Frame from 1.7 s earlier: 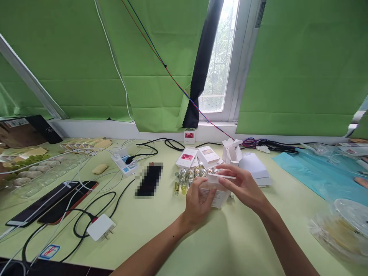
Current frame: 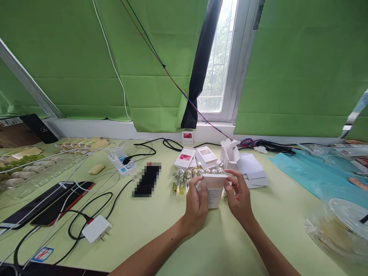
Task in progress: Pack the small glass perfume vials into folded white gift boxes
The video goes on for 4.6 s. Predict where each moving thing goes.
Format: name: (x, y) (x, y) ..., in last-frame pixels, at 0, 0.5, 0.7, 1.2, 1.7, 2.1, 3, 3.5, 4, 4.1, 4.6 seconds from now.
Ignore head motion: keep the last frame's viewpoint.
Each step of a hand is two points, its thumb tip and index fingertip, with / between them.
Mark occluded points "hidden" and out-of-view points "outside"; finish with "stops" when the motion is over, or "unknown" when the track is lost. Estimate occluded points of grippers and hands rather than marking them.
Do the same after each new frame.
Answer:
white gift box with green flower picture: (213, 192) (213, 192) (214, 193) (215, 192) (216, 192) (216, 191) (208, 189) (206, 189) (214, 184) (217, 180) (221, 175)
left hand: (203, 186)/(202, 180) (203, 185)/(204, 179) (202, 185)/(205, 178) (205, 186)/(207, 177) (206, 186)/(206, 178) (208, 188)/(208, 181) (197, 174)/(194, 176) (198, 173)/(192, 176) (201, 180)/(194, 168) (205, 184)/(200, 173) (215, 196)/(214, 185)
right hand: (226, 181)/(224, 173) (228, 181)/(226, 176) (230, 180)/(229, 175) (233, 180)/(225, 177) (234, 182)/(225, 174) (235, 182)/(225, 174) (222, 182)/(225, 168) (208, 193)/(217, 169) (220, 178)/(227, 164) (225, 174)/(229, 164) (230, 171)/(231, 163)

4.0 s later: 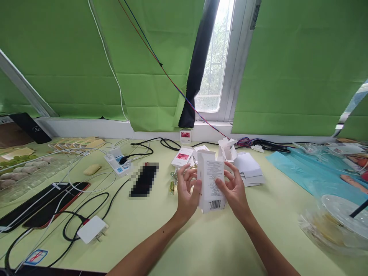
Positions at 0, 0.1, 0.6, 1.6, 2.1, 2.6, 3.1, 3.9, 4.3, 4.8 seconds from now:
white gift box with green flower picture: (212, 182) (215, 179) (218, 174) (216, 173) (215, 172) (215, 172) (215, 173) (216, 172) stops
left hand: (199, 179)/(191, 167) (202, 183)/(197, 172) (212, 195)/(212, 184) (208, 191)/(207, 190) (210, 189)/(206, 190) (213, 190)/(210, 194) (212, 189)/(209, 195) (207, 185)/(203, 188) (213, 194)/(209, 190) (215, 195)/(213, 187)
right hand: (217, 177)/(224, 163) (222, 173)/(226, 163) (227, 169)/(228, 162) (223, 172)/(224, 159) (222, 172)/(223, 160) (221, 174)/(222, 162) (219, 175)/(222, 162) (224, 172)/(217, 163) (231, 169)/(217, 163) (230, 171)/(217, 164)

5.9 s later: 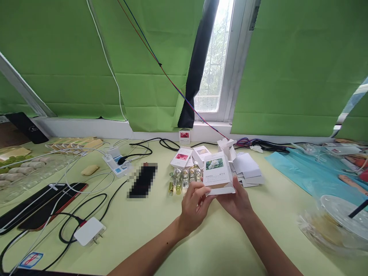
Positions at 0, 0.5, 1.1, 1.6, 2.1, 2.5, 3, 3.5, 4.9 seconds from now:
left hand: (211, 193)/(211, 192) (213, 195)/(212, 192) (210, 192)/(211, 190) (209, 191)/(212, 188) (209, 191)/(213, 188) (209, 192)/(213, 190) (208, 191)/(212, 189) (209, 191)/(213, 189) (212, 191)/(207, 177)
right hand: (234, 173)/(215, 169) (233, 174)/(215, 169) (235, 172)/(215, 169) (235, 174)/(216, 166) (229, 175)/(218, 165) (226, 177)/(218, 164) (231, 182)/(219, 164) (230, 184)/(219, 166) (232, 181)/(218, 166)

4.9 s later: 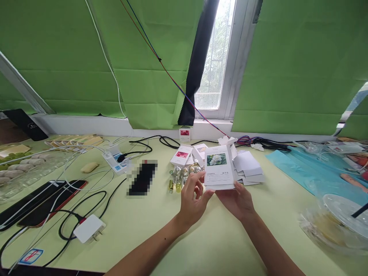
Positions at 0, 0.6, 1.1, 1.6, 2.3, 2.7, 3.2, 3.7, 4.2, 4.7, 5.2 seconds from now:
white gift box with green flower picture: (219, 167) (217, 168) (211, 164) (208, 160) (210, 163) stops
left hand: (213, 189)/(207, 175) (213, 190)/(211, 168) (208, 183)/(208, 168) (205, 178)/(204, 164) (208, 182)/(208, 168) (209, 185)/(209, 169) (211, 186)/(211, 169) (210, 185)/(210, 169) (209, 184)/(210, 169) (209, 182)/(210, 168) (207, 181)/(209, 168)
right hand: (233, 179)/(219, 164) (231, 177)/(218, 163) (228, 171)/(226, 155) (224, 173)/(220, 158) (225, 179)/(220, 167) (226, 186)/(222, 171) (227, 183)/(224, 168) (227, 184)/(223, 168) (226, 183)/(222, 168) stops

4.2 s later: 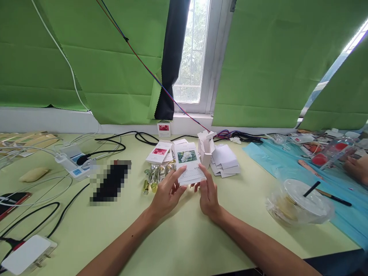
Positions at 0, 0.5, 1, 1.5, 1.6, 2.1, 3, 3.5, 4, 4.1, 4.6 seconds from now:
left hand: (184, 183)/(185, 168) (184, 182)/(185, 167) (182, 181)/(185, 167) (181, 180)/(185, 166) (181, 181)/(185, 167) (180, 180)/(185, 167) (183, 180)/(187, 167) (182, 180)/(186, 167) (183, 180)/(187, 167) (181, 178)/(185, 165) (183, 178)/(171, 158)
right hand: (202, 181)/(198, 166) (201, 180)/(197, 165) (200, 179)/(197, 166) (199, 180)/(195, 168) (199, 180)/(195, 168) (199, 179)/(195, 169) (198, 178)/(195, 169) (199, 177)/(195, 169) (199, 177)/(198, 163) (198, 177)/(200, 161) (203, 172)/(205, 158)

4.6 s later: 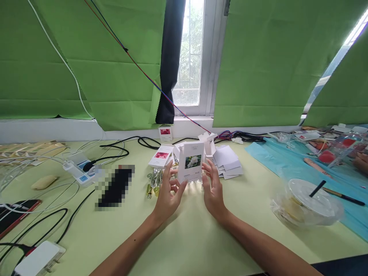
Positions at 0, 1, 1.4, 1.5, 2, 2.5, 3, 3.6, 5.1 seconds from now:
white gift box with green flower picture: (190, 163) (201, 172) (187, 183) (184, 185) (184, 186) (188, 190) (189, 188) (189, 187) (187, 185)
left hand: (185, 181)/(172, 161) (190, 196)/(192, 179) (172, 176)/(177, 172) (172, 177)/(176, 173) (178, 185)/(182, 168) (191, 196)/(189, 170) (195, 201)/(191, 171) (195, 198)/(190, 172) (181, 178)/(179, 181)
right hand: (204, 175)/(206, 161) (192, 189)/(208, 166) (182, 202)/(195, 172) (181, 205)/(191, 173) (181, 206)/(188, 172) (184, 205)/(188, 171) (182, 203)/(187, 171) (187, 204)/(193, 172) (189, 188)/(195, 175)

